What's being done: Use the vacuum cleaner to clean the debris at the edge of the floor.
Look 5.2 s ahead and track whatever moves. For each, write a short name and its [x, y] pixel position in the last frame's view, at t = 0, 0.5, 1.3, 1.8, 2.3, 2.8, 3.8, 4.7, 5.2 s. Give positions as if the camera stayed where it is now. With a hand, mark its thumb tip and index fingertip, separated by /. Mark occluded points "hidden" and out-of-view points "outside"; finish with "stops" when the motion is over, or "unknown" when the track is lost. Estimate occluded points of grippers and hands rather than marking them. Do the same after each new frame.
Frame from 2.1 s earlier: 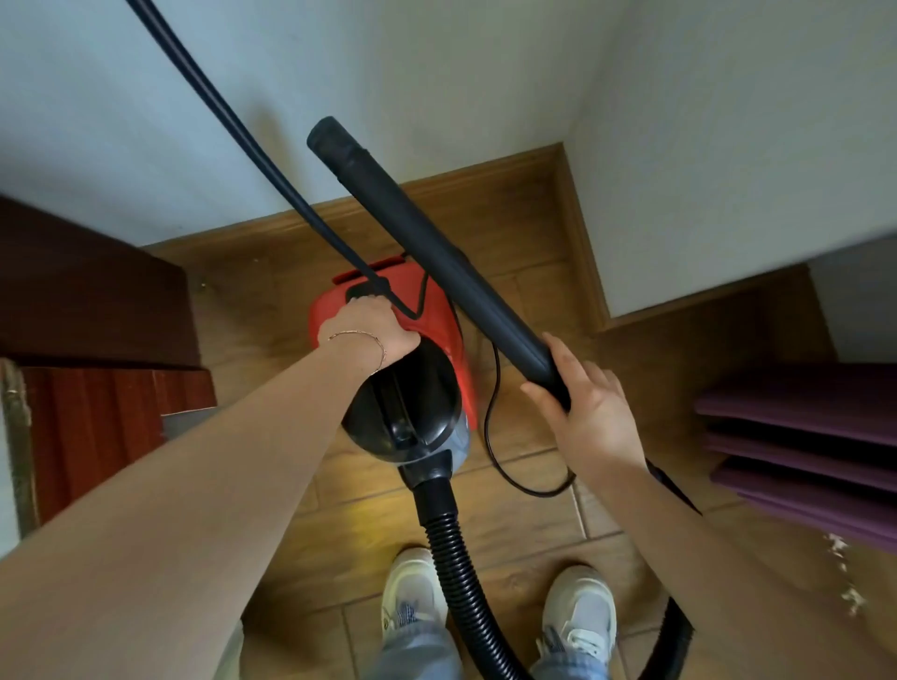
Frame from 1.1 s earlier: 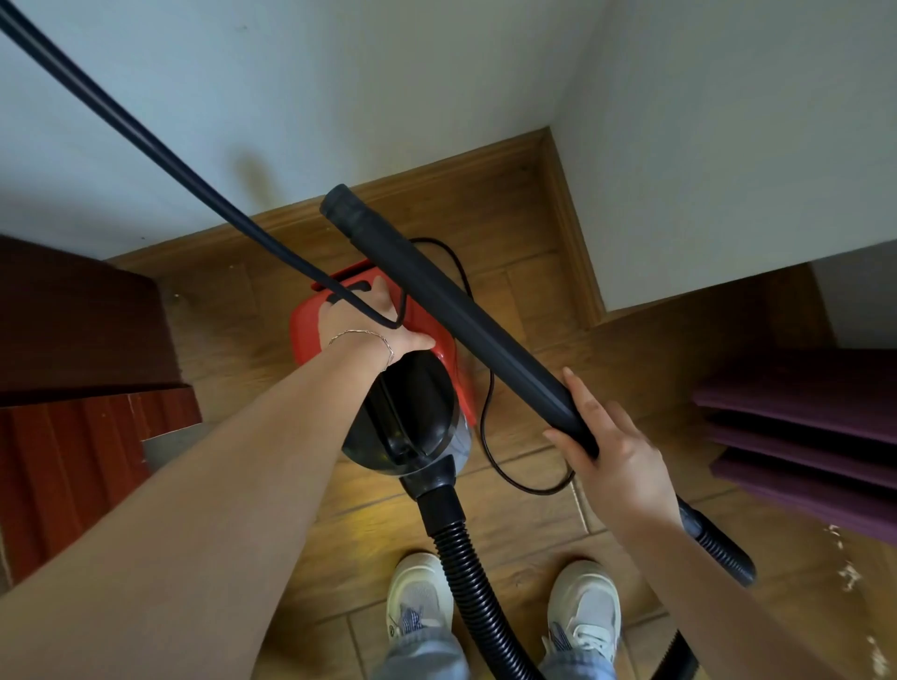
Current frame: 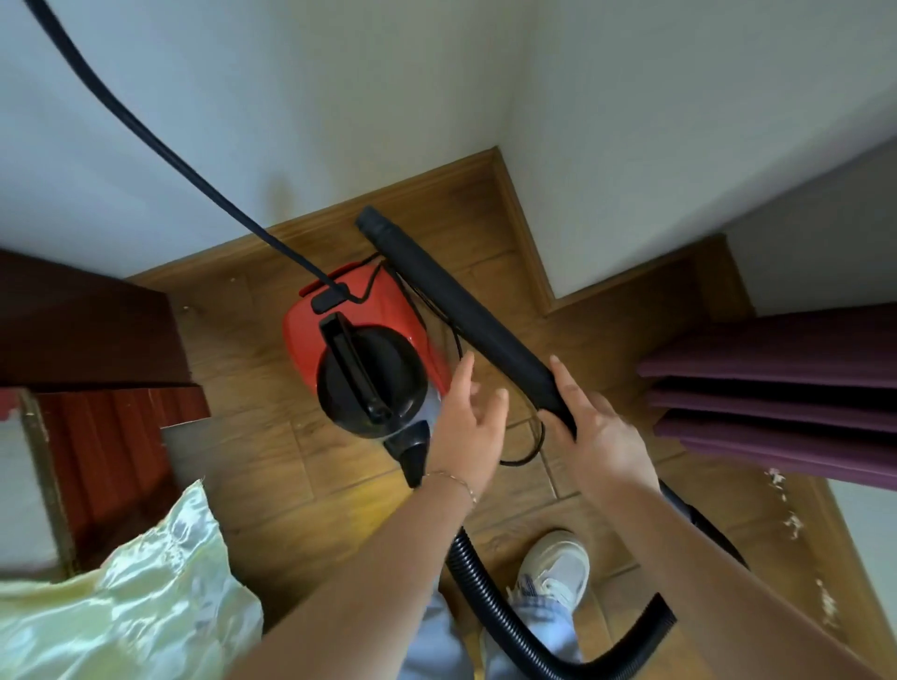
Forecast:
black vacuum wand with hose: [474, 325] [491, 395] [622, 666] outside outside [749, 660] [773, 672] outside outside
left hand: [498, 384]/[469, 345] [533, 431]/[476, 395] [609, 639]/[582, 591] outside outside outside/[741, 623] outside/[768, 633] outside outside
right hand: [544, 406]/[558, 348] [591, 544]/[582, 490] outside outside outside outside outside outside outside

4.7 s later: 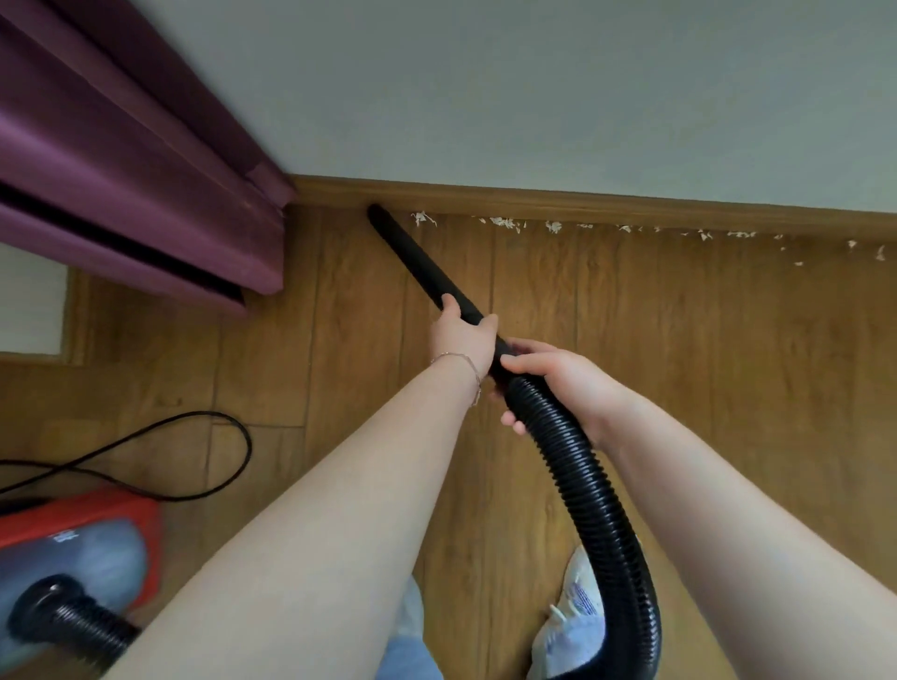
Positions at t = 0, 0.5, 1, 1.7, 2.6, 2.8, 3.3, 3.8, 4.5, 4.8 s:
black vacuum wand with hose: [448, 294] [450, 306] [349, 320] [300, 320] [465, 326] [498, 323] [565, 326] [483, 317] [642, 325] [665, 329]
left hand: [491, 313]/[444, 285] [479, 328]/[439, 298] [359, 345]/[338, 310] [294, 345]/[290, 309] [466, 355]/[451, 319] [503, 351]/[483, 315] [568, 358]/[542, 322] [495, 337]/[464, 306] [642, 356]/[609, 317] [674, 360]/[636, 321]
right hand: [493, 365]/[487, 345] [478, 384]/[476, 351] [326, 403]/[356, 369] [242, 406]/[298, 366] [435, 419]/[456, 381] [477, 412]/[487, 376] [552, 419]/[549, 381] [490, 401]/[487, 364] [646, 411]/[645, 380] [685, 413]/[676, 379]

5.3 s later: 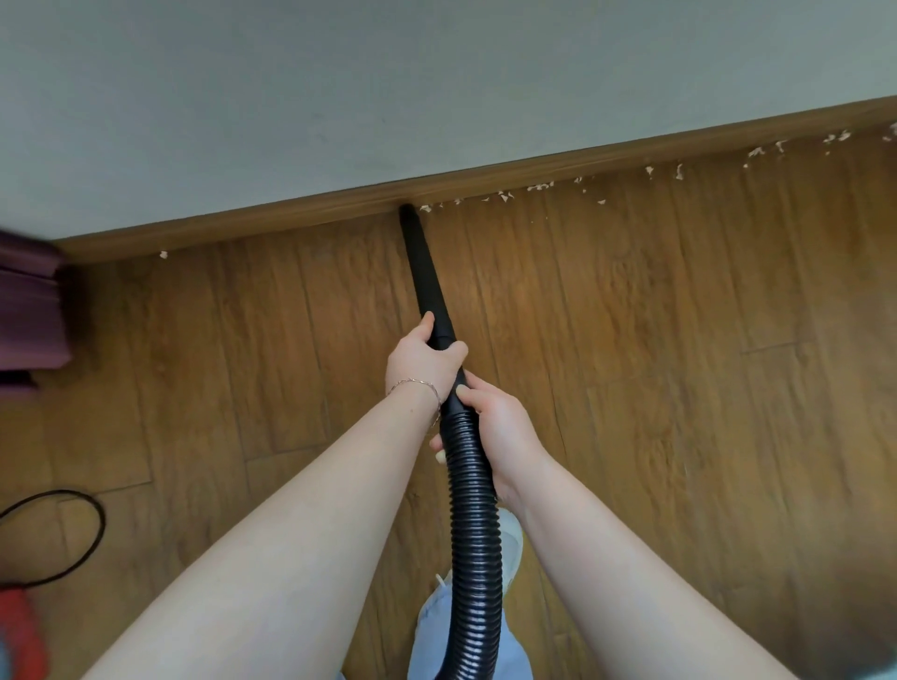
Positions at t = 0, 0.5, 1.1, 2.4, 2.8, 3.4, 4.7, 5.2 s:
black vacuum wand with hose: [433, 311] [474, 304] [462, 304] [588, 329] [597, 285] [641, 273] [676, 280] [627, 277]
left hand: [454, 340]/[428, 304] [488, 337]/[463, 300] [470, 335]/[450, 302] [599, 370]/[575, 332] [605, 319]/[581, 283] [645, 307]/[619, 270] [685, 320]/[659, 281] [636, 318]/[604, 283]
right hand: [451, 389]/[441, 365] [476, 385]/[463, 366] [413, 423]/[457, 359] [571, 465]/[586, 398] [581, 398]/[593, 344] [622, 381]/[627, 328] [662, 394]/[668, 345] [638, 402]/[637, 344]

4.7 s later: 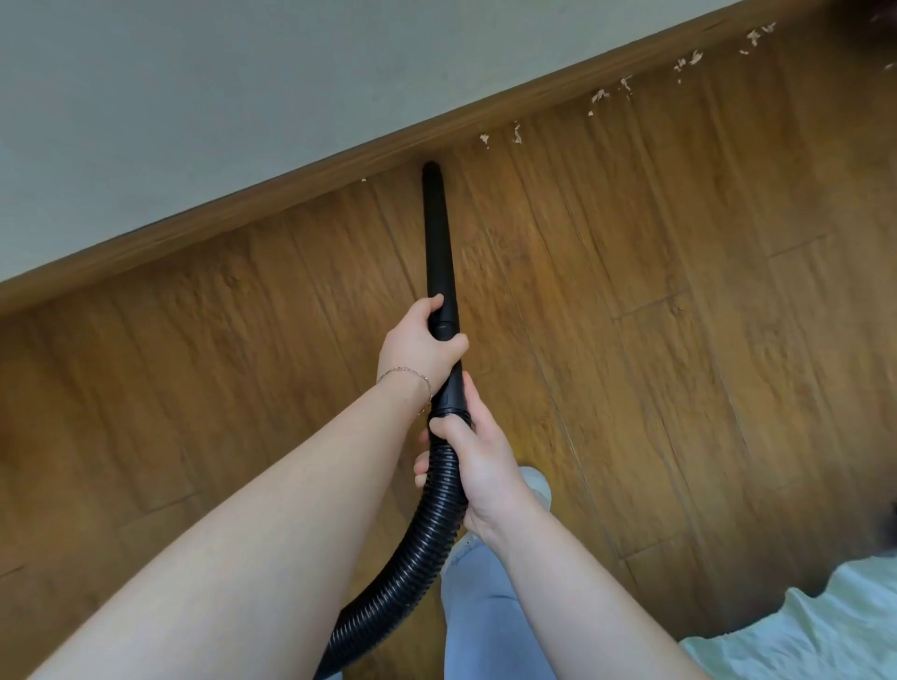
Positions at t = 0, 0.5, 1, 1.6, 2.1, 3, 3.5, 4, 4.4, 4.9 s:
black vacuum wand with hose: [442, 292] [383, 299] [460, 277] [541, 222] [571, 193] [632, 154] [697, 135] [778, 116] [835, 76] [865, 56]
left hand: [462, 333]/[441, 289] [408, 340]/[379, 303] [479, 314]/[452, 273] [558, 267]/[531, 230] [579, 246]/[555, 209] [639, 204]/[612, 168] [702, 180]/[672, 145] [775, 165]/[744, 131] [825, 129]/[788, 99] [848, 113]/[819, 79]
right hand: [423, 428]/[446, 364] [385, 447]/[405, 371] [453, 412]/[467, 347] [537, 350]/[559, 285] [551, 317]/[587, 254] [595, 257]/[613, 218] [671, 231]/[682, 193] [758, 211]/[764, 178] [822, 160]/[824, 129] [848, 143]/[851, 112]

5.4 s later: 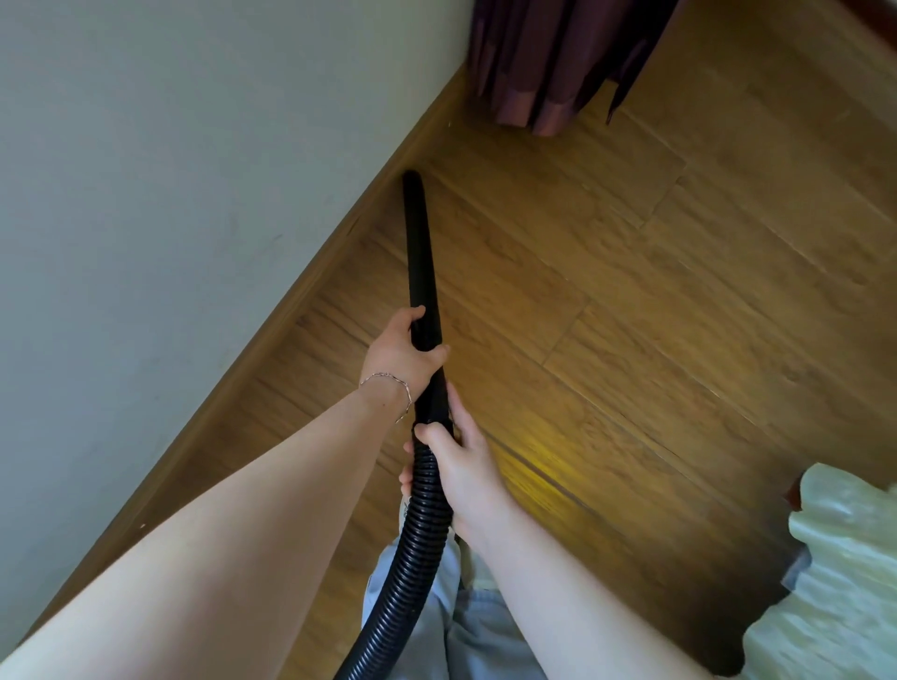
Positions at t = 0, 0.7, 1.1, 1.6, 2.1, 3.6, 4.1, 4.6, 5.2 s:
black vacuum wand with hose: [423, 297] [477, 215] [525, 266] [383, 421] [198, 596] outside outside outside outside
left hand: [447, 340]/[423, 300] [497, 259]/[473, 223] [542, 312]/[518, 272] [437, 443]/[397, 415] [255, 558]/[223, 569] outside outside outside outside
right hand: [411, 432]/[423, 371] [463, 328]/[476, 282] [508, 386]/[517, 332] [450, 554]/[428, 490] [290, 641]/[267, 573] outside outside outside outside

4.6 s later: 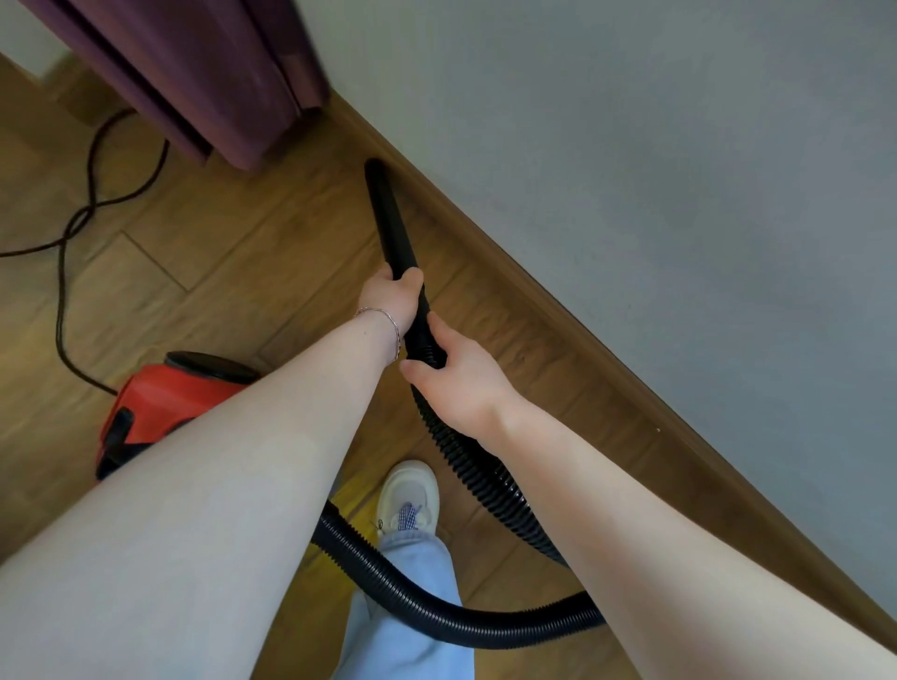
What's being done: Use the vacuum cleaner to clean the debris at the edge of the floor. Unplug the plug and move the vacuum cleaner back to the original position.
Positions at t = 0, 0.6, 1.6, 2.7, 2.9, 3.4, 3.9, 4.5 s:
black vacuum wand with hose: [402, 266] [391, 261] [304, 401] outside outside [33, 415] [21, 405] [29, 428]
red and black canister vacuum cleaner: [168, 407] [168, 407] [168, 407] [168, 407] [168, 407] [213, 453] [195, 456] [148, 465]
left hand: [409, 276]/[415, 274] [404, 273]/[409, 270] [385, 413]/[377, 409] [66, 437]/[69, 428] [123, 417]/[112, 412] [143, 413]/[129, 416] [136, 426]/[126, 427] [113, 446]/[127, 470]
right hand: [405, 354]/[434, 299] [389, 354]/[417, 297] [468, 525]/[468, 487] [114, 404]/[132, 375] [145, 406]/[154, 380] [171, 413]/[177, 393] [167, 416]/[173, 399] [171, 432]/[178, 415]

